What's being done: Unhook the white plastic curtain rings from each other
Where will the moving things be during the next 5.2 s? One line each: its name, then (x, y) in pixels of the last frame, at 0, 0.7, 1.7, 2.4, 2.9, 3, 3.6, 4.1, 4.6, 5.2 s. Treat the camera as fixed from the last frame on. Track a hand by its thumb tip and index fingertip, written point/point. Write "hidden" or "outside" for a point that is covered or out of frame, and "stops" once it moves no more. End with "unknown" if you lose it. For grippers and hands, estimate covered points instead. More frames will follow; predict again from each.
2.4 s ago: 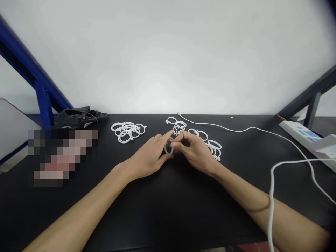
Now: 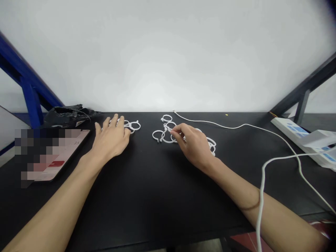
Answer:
white plastic curtain ring: (169, 136) (157, 146) (140, 125) (134, 123) stops
white plastic curtain ring: (158, 135) (158, 135) (158, 135) (159, 138) (156, 141) (157, 141) (147, 133) (137, 129) (137, 129) hidden
white plastic curtain ring: (171, 126) (171, 126) (171, 126) (171, 126) (171, 126) (171, 126) (171, 126) (166, 125) (165, 143) (160, 142)
left hand: (128, 127)/(123, 117) (160, 136)/(163, 139) (148, 129)/(143, 119) (157, 147)/(164, 133) (162, 150)/(163, 139) (162, 150)/(164, 138) (154, 139)/(151, 127) (118, 130)/(123, 127) (134, 137)/(131, 141) (165, 147)/(164, 140)
right hand: (172, 132)/(173, 135) (163, 141)/(161, 139) (163, 142)/(162, 133) (162, 140)/(160, 138) (160, 140)/(162, 141) (161, 140)/(162, 141) (164, 137)/(166, 131) (163, 126)/(163, 126) (166, 139)/(165, 139) (163, 139)/(162, 140)

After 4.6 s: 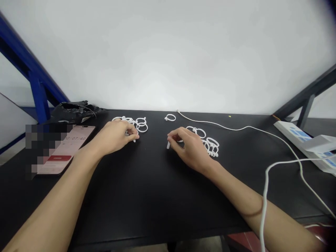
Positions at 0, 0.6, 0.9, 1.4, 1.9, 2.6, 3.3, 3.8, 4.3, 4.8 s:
white plastic curtain ring: (170, 142) (165, 141) (153, 134) (143, 130) hidden hidden hidden hidden hidden hidden
white plastic curtain ring: (171, 117) (171, 117) (171, 117) (167, 120) (167, 144) (143, 129) hidden hidden hidden hidden
white plastic curtain ring: hidden hidden hidden hidden hidden (181, 137) (172, 145) (169, 144) stops
left hand: (139, 135)/(135, 139) (170, 146)/(169, 140) (158, 135)/(158, 128) (154, 134)/(151, 119) (175, 152)/(172, 141) (147, 127)/(144, 118) (177, 153)/(172, 150) (172, 152)/(170, 139) (167, 149)/(172, 138) (167, 148)/(173, 139)
right hand: (170, 139)/(169, 139) (169, 139)/(167, 139) (169, 133)/(168, 127) (162, 122)/(160, 120) (171, 145)/(173, 144) (178, 138)/(181, 133) (177, 143)/(169, 145) (173, 141)/(173, 143) (172, 145)/(173, 145) (172, 143)/(174, 147)

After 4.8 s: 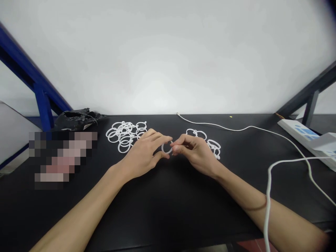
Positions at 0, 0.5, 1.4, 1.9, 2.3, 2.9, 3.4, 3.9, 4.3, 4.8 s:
white plastic curtain ring: (167, 147) (139, 130) hidden hidden hidden hidden hidden hidden hidden hidden
white plastic curtain ring: hidden (191, 133) (184, 134) (169, 138) (173, 148) (144, 125) hidden hidden hidden hidden
white plastic curtain ring: hidden hidden hidden hidden hidden hidden (190, 142) (179, 143) (179, 145) (174, 146)
left hand: (167, 152)/(173, 143) (143, 131)/(139, 123) (163, 144)/(165, 139) (174, 148)/(171, 131) (178, 156)/(175, 143) (147, 129)/(146, 117) (143, 127)/(141, 116) (173, 153)/(174, 140) (179, 154)/(178, 136) (175, 153)/(176, 140)
right hand: (171, 148)/(174, 151) (190, 132)/(193, 127) (188, 138)/(187, 140) (175, 147)/(172, 148) (173, 147)/(175, 145) (187, 130)/(187, 125) (189, 141)/(187, 139) (182, 137)/(180, 136) (177, 141)/(178, 142) (176, 143)/(175, 146)

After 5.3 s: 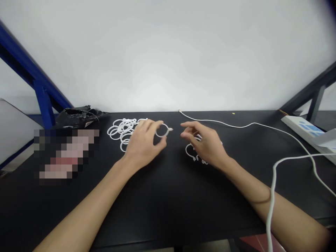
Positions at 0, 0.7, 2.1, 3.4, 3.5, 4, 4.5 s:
white plastic curtain ring: hidden (192, 130) (176, 145) hidden hidden hidden hidden
white plastic curtain ring: hidden (189, 153) hidden (187, 147) (187, 145) (184, 148) (177, 142)
left hand: (164, 135)/(164, 123) (164, 137)/(165, 125) (179, 151)/(179, 140) (143, 131)/(138, 124) (142, 129)/(137, 122) (176, 145)/(181, 143) (180, 150)/(173, 151)
right hand: (182, 132)/(181, 126) (196, 126)/(195, 129) (178, 140)/(176, 138) (184, 139)/(187, 141) (184, 135)/(187, 139) (179, 135)/(181, 142) (176, 143)/(176, 138)

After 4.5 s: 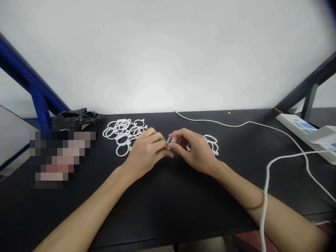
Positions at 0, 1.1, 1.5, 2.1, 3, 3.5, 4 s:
white plastic curtain ring: (171, 142) (121, 128) hidden hidden hidden hidden hidden
white plastic curtain ring: hidden hidden (171, 140) (168, 137) (139, 128) hidden hidden
white plastic curtain ring: (211, 139) (211, 139) (211, 139) (211, 139) hidden hidden (198, 137)
left hand: (174, 150)/(167, 151) (126, 124)/(119, 133) (154, 135)/(156, 129) (167, 144)/(169, 146) (141, 130)/(142, 130) (138, 129)/(141, 129) (152, 134)/(160, 134)
right hand: (170, 144)/(170, 138) (185, 142)/(189, 145) (176, 143)/(175, 144) (175, 136)/(173, 131) (185, 134)/(192, 133) (200, 135)/(196, 134) (194, 131)/(195, 130)

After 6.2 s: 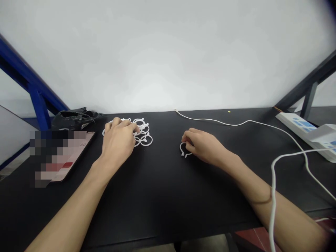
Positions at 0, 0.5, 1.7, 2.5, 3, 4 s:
white plastic curtain ring: (185, 148) (175, 148) (168, 140) (109, 141) hidden hidden
white plastic curtain ring: hidden (212, 146) (212, 146) (199, 136) (190, 140) (166, 145)
left hand: (130, 133)/(139, 133) (168, 146)/(173, 144) (170, 145)/(170, 146) (115, 139)/(114, 142) (116, 141)/(114, 142) (165, 151)/(168, 154)
right hand: (190, 142)/(186, 143) (175, 142)/(172, 142) (175, 135)/(172, 137) (195, 135)/(197, 133) (185, 135)/(186, 134) (175, 139)/(168, 134)

